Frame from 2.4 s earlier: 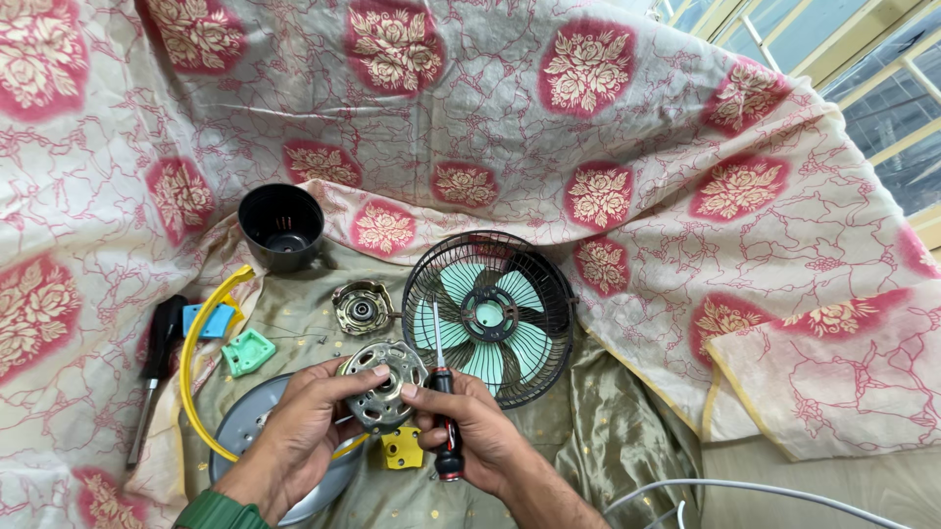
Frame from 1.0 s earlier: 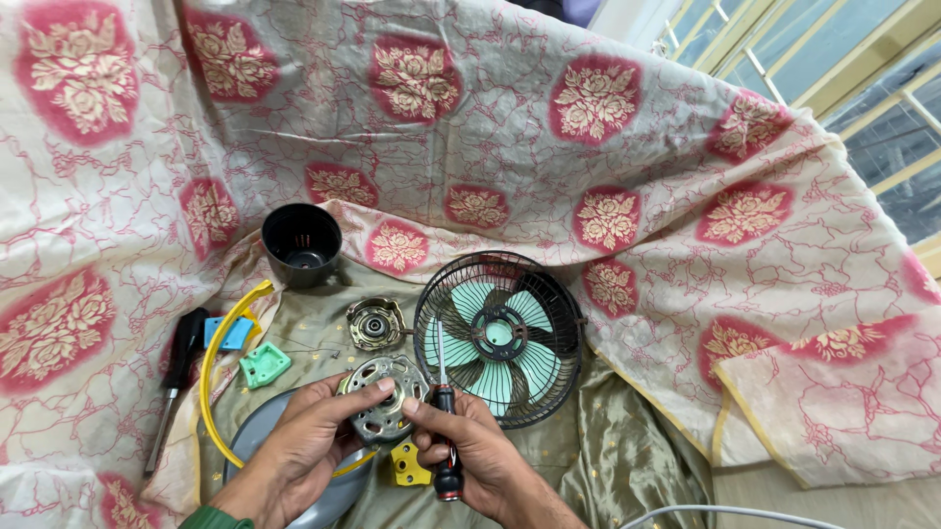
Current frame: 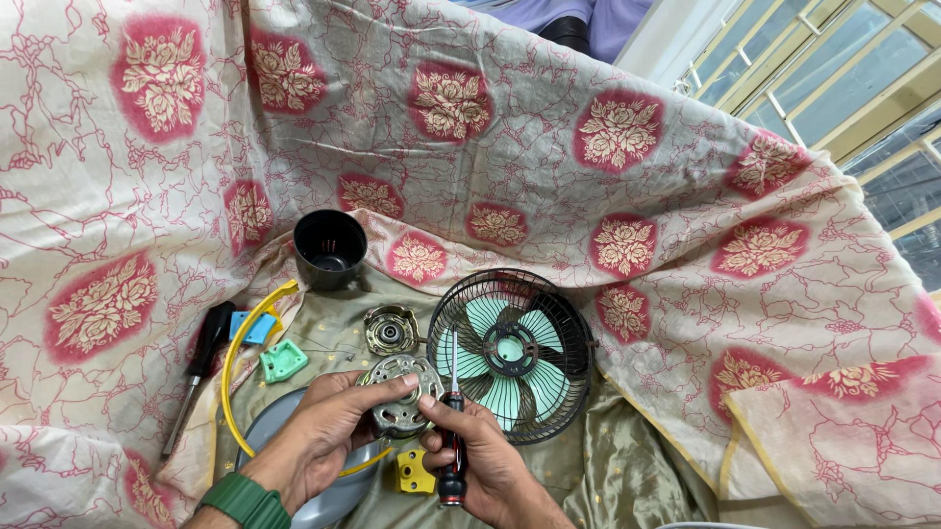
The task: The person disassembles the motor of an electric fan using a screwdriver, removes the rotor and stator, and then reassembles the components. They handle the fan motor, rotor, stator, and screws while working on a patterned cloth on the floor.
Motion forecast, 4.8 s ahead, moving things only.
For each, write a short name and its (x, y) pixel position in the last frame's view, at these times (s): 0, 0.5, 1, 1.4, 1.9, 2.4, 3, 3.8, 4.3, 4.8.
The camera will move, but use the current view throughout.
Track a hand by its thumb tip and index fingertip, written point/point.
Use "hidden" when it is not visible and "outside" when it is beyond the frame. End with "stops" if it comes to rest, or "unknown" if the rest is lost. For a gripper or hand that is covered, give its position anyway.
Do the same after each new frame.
perforated metal motor end cover: (401, 395) (403, 397) (397, 398) (391, 411) (408, 392) (416, 383) (403, 383) (410, 387) (404, 402) (396, 427)
left hand: (405, 384)/(407, 388) (410, 383)/(408, 391) (400, 386)/(404, 395) (400, 403)/(400, 403) (399, 387)/(407, 396) (406, 375)/(409, 390) (398, 375)/(402, 387) (399, 379)/(403, 388) (396, 394)/(401, 387) (407, 427)/(412, 419)
right hand: (428, 400)/(430, 406) (426, 402)/(432, 409) (422, 403)/(430, 410) (417, 416)/(429, 414) (435, 399)/(442, 405) (438, 394)/(444, 400) (420, 389)/(429, 396) (430, 398)/(444, 405) (428, 410)/(445, 400) (422, 433)/(424, 403)

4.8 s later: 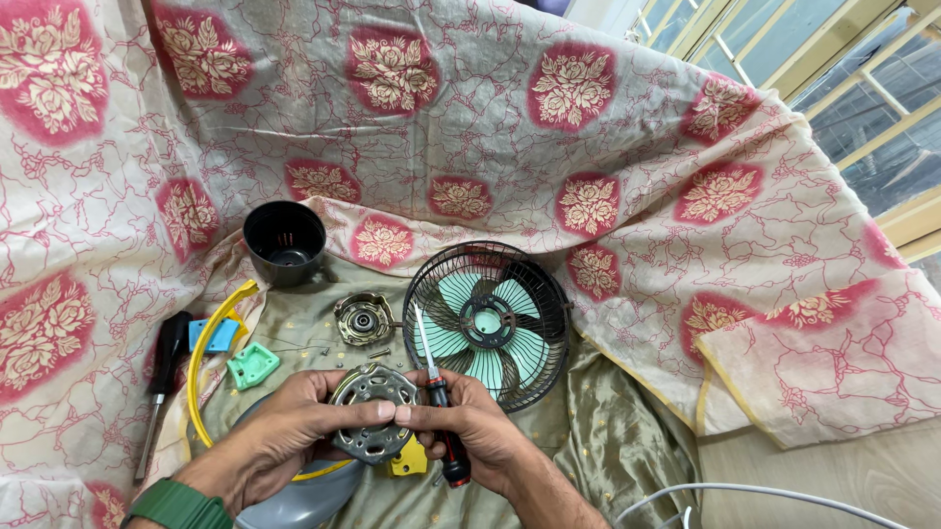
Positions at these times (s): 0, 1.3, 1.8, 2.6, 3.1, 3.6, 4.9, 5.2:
perforated metal motor end cover: (373, 413) (376, 402) (380, 406) (381, 410) (379, 409) (392, 402) (389, 382) (392, 398)
left hand: (384, 411)/(389, 402) (399, 420)/(397, 396) (402, 419)/(401, 399) (399, 426)/(400, 407) (399, 427)/(396, 408) (408, 404)/(411, 381) (379, 386)/(382, 374) (380, 402)/(380, 397)
right hand: (399, 415)/(401, 385) (404, 394)/(412, 401) (405, 393)/(411, 404) (405, 402)/(409, 402) (397, 401)/(401, 405) (419, 378)/(424, 395) (404, 391)/(417, 391) (402, 395)/(408, 391)

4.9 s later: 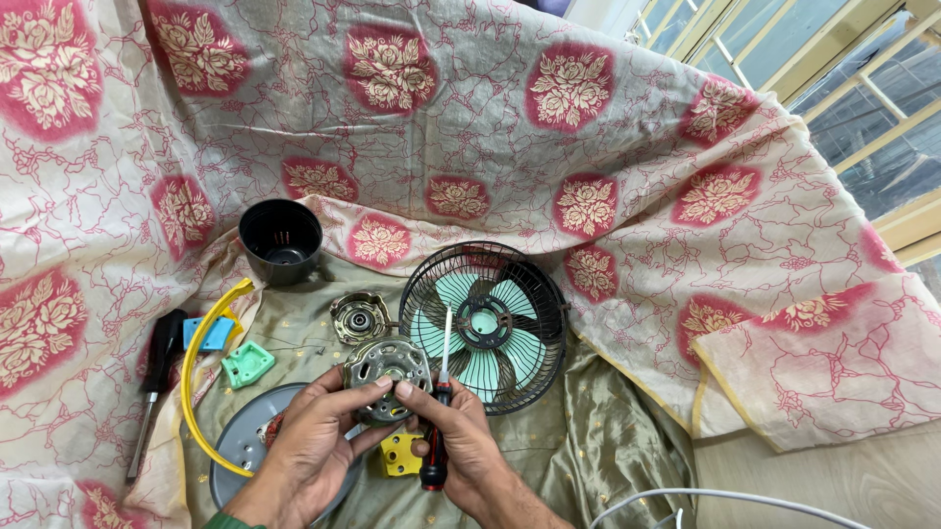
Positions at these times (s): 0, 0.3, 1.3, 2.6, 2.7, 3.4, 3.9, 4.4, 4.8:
perforated metal motor end cover: (388, 379) (390, 395) (401, 407) (405, 423) (406, 422) (406, 432) (410, 455) (410, 458) (412, 415)
red and black screwdriver: (441, 403) (446, 395) (455, 393) (457, 397) (458, 397) (457, 404) (459, 421) (460, 422) (466, 395)
left hand: (377, 383)/(381, 371) (378, 399)/(379, 394) (373, 387)/(393, 395) (389, 415)/(397, 413) (391, 416)/(402, 412) (384, 423)/(399, 431) (395, 450)/(400, 453) (403, 444)/(398, 453) (393, 416)/(409, 415)
right hand: (402, 388)/(416, 388) (401, 392)/(407, 388) (414, 393)/(408, 395) (413, 416)/(409, 408) (412, 415)/(410, 408) (415, 425)/(417, 420) (418, 448)/(416, 439) (419, 447)/(417, 438) (431, 394)/(423, 402)

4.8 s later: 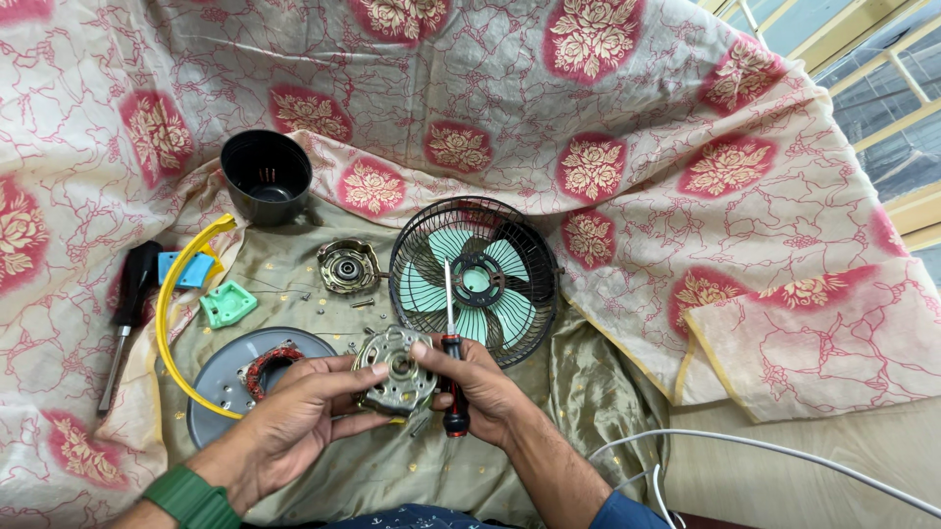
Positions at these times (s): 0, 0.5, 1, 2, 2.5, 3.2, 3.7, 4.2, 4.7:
perforated metal motor end cover: (396, 369) (381, 356) (367, 390) (360, 362) (359, 367) (358, 368) (362, 365) (368, 357) (369, 320)
red and black screwdriver: (451, 353) (443, 350) (427, 364) (419, 363) (410, 373) (410, 374) (415, 372) (420, 366) (426, 331)
left hand: (376, 369)/(392, 370) (368, 367)/(385, 360) (367, 376)/(369, 381) (352, 351)/(366, 356) (354, 352)/(365, 364) (350, 354)/(358, 375) (359, 351)/(368, 367) (365, 344)/(374, 360) (328, 319)/(346, 312)
right hand: (416, 349)/(407, 357) (395, 360)/(395, 332) (382, 380)/(380, 361) (376, 374)/(380, 351) (370, 370)/(373, 359) (369, 365)/(372, 355) (380, 369)/(402, 357) (380, 365)/(388, 353) (378, 336)/(387, 309)

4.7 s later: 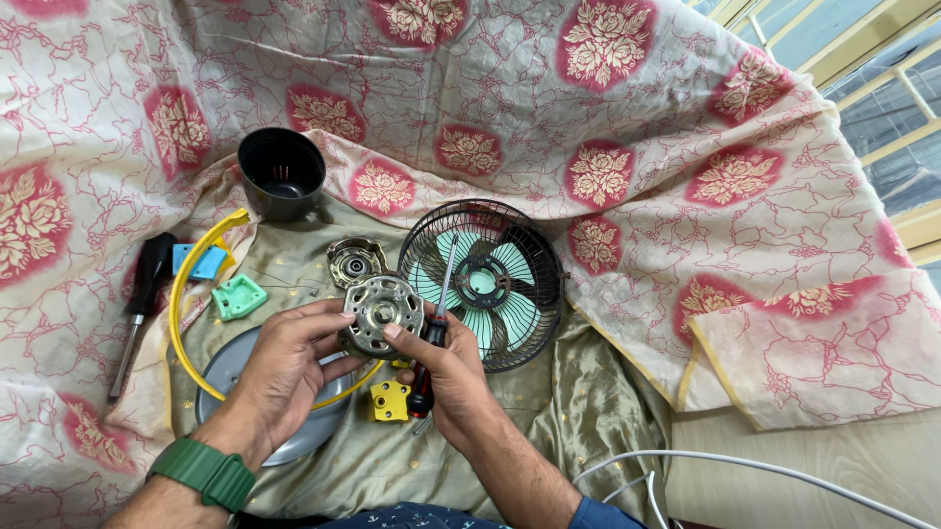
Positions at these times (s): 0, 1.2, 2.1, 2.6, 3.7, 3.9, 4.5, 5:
perforated metal motor end cover: (382, 316) (386, 343) (379, 347) (374, 370) (373, 383) (373, 385) (371, 391) (363, 401)
red and black screwdriver: (437, 329) (434, 357) (432, 367) (427, 364) (432, 372) (429, 379) (422, 380) (414, 386)
left hand: (343, 314)/(359, 307) (371, 337)/(378, 347) (379, 340)/(378, 327) (378, 356)/(382, 344) (378, 373)/(387, 359) (384, 377)/(387, 361) (376, 381)/(385, 368) (366, 385)/(374, 383)
right hand: (391, 332)/(400, 306) (390, 354)/(402, 338) (417, 335)/(401, 349) (404, 355)/(400, 362) (399, 375)/(401, 378) (402, 381)/(404, 385) (394, 383)/(402, 397) (380, 392)/(389, 402)

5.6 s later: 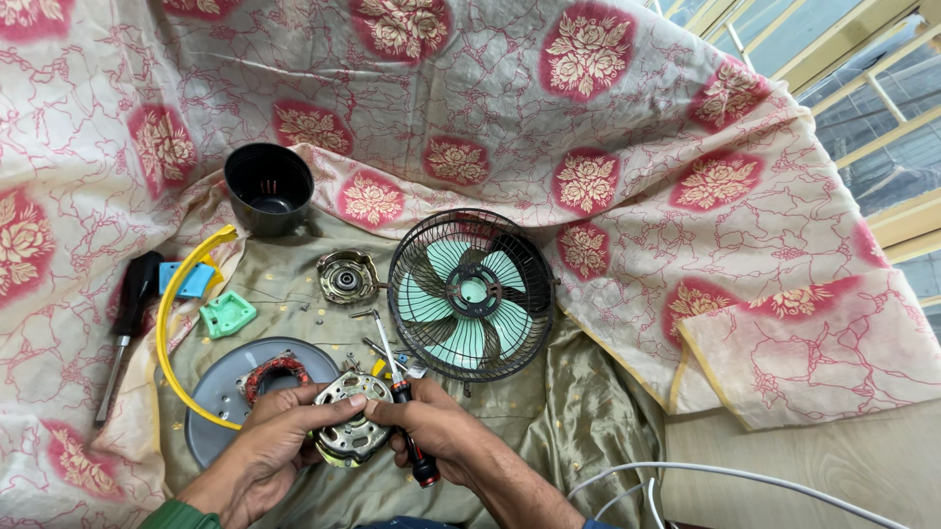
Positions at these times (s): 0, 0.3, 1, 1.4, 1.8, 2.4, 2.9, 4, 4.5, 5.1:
perforated metal motor end cover: (353, 417) (362, 408) (375, 355) (376, 382) (375, 377) (361, 384) (361, 391) (345, 410) (356, 398) (368, 363)
red and black screwdriver: (403, 400) (412, 398) (427, 379) (433, 377) (431, 378) (421, 380) (423, 387) (400, 393) (416, 386) (424, 378)
left hand: (354, 402)/(361, 403) (368, 393)/(374, 388) (365, 368)/(367, 352) (370, 381)/(381, 365) (366, 377)/(373, 363) (365, 385)/(369, 371) (365, 393)/(372, 380) (343, 416)/(352, 402) (355, 401)/(365, 387) (364, 370)/(366, 360)
right hand: (367, 407)/(383, 404) (384, 396)/(382, 399) (406, 351)/(408, 366) (404, 357)/(401, 368) (400, 359)/(400, 376) (387, 369)/(388, 382) (390, 388)/(391, 390) (360, 404)/(380, 404) (386, 370)/(384, 393) (400, 350)/(403, 370)

